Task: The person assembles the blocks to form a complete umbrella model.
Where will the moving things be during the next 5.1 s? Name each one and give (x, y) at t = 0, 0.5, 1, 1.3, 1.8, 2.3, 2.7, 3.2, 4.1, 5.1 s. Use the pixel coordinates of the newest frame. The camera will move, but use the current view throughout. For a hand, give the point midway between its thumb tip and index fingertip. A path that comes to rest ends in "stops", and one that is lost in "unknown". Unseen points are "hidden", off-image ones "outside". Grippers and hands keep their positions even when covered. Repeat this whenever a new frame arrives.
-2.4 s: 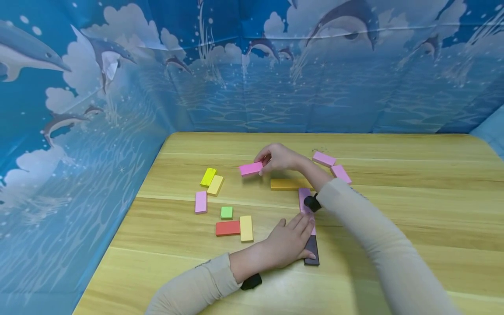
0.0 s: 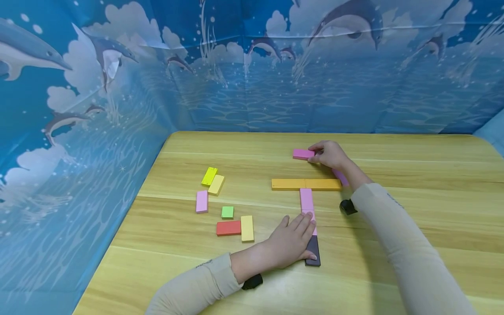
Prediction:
right hand: (316, 154) (317, 154) (318, 153) (319, 151) (327, 143) (326, 152) (319, 176) (314, 200) (313, 208) unknown

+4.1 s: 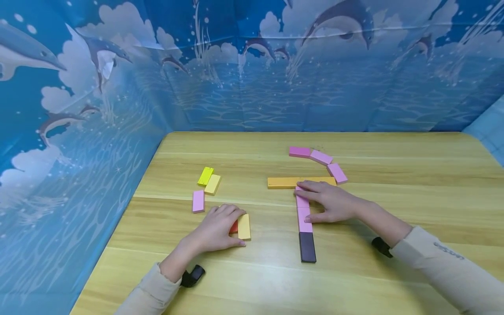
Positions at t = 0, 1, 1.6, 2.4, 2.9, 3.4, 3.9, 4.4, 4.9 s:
pale yellow block: (244, 227) (246, 219) (245, 208) (254, 184) (259, 180) (260, 177) stops
left hand: (254, 228) (256, 221) (255, 208) (264, 185) (268, 180) (270, 177) stops

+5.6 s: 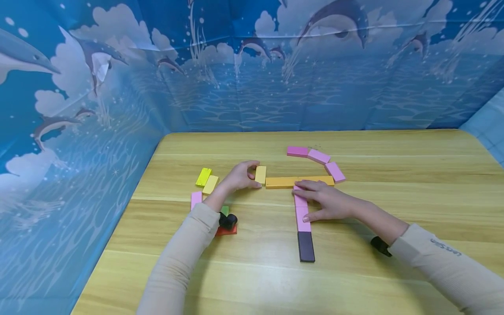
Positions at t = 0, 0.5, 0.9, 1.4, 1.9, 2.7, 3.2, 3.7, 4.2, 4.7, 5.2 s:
bright yellow block: (203, 177) (203, 177) (203, 177) (203, 177) (203, 177) (203, 177) (204, 177) (203, 177) (202, 172) (206, 167) (214, 163)
left hand: (268, 174) (265, 173) (259, 172) (244, 169) (224, 169) (209, 176) (212, 175) (213, 178) (211, 174) (215, 168) (223, 163)

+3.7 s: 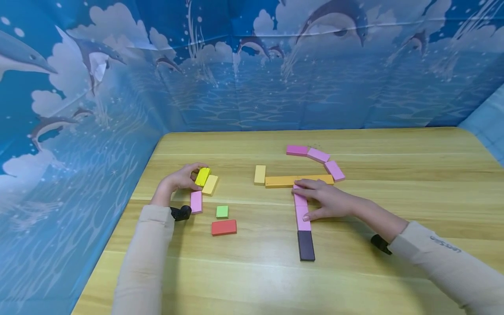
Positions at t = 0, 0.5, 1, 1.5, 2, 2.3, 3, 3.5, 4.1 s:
bright yellow block: (202, 177) (201, 172) (205, 167) (213, 162) (224, 160) (228, 157) (241, 157) (251, 155) (259, 152)
left hand: (212, 178) (210, 174) (214, 168) (222, 162) (233, 160) (238, 157) (250, 153) (256, 150) (265, 152)

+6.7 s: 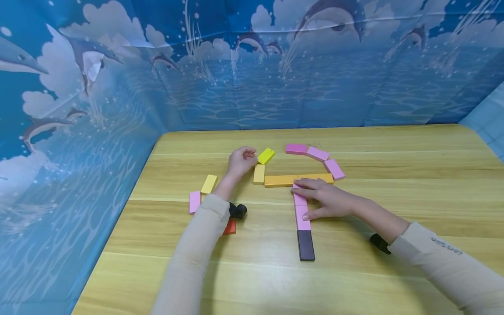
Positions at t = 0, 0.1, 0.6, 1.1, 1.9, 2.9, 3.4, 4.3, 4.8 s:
pale yellow block: (209, 184) (209, 184) (209, 184) (209, 184) (210, 184) (217, 177) (236, 165) (261, 156) (273, 154)
left hand: (264, 155) (261, 154) (238, 155) (217, 167) (218, 184) (225, 179) (244, 168) (269, 158) (280, 156)

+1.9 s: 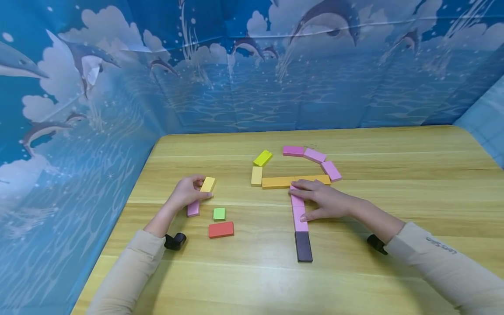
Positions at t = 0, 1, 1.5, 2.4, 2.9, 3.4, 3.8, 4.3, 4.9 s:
pale yellow block: (208, 186) (215, 179) (233, 167) (258, 158) (270, 156) (276, 156) (277, 156) (278, 154) (280, 151)
left hand: (216, 186) (223, 181) (242, 170) (267, 160) (277, 157) (284, 157) (286, 160) (286, 154) (287, 151)

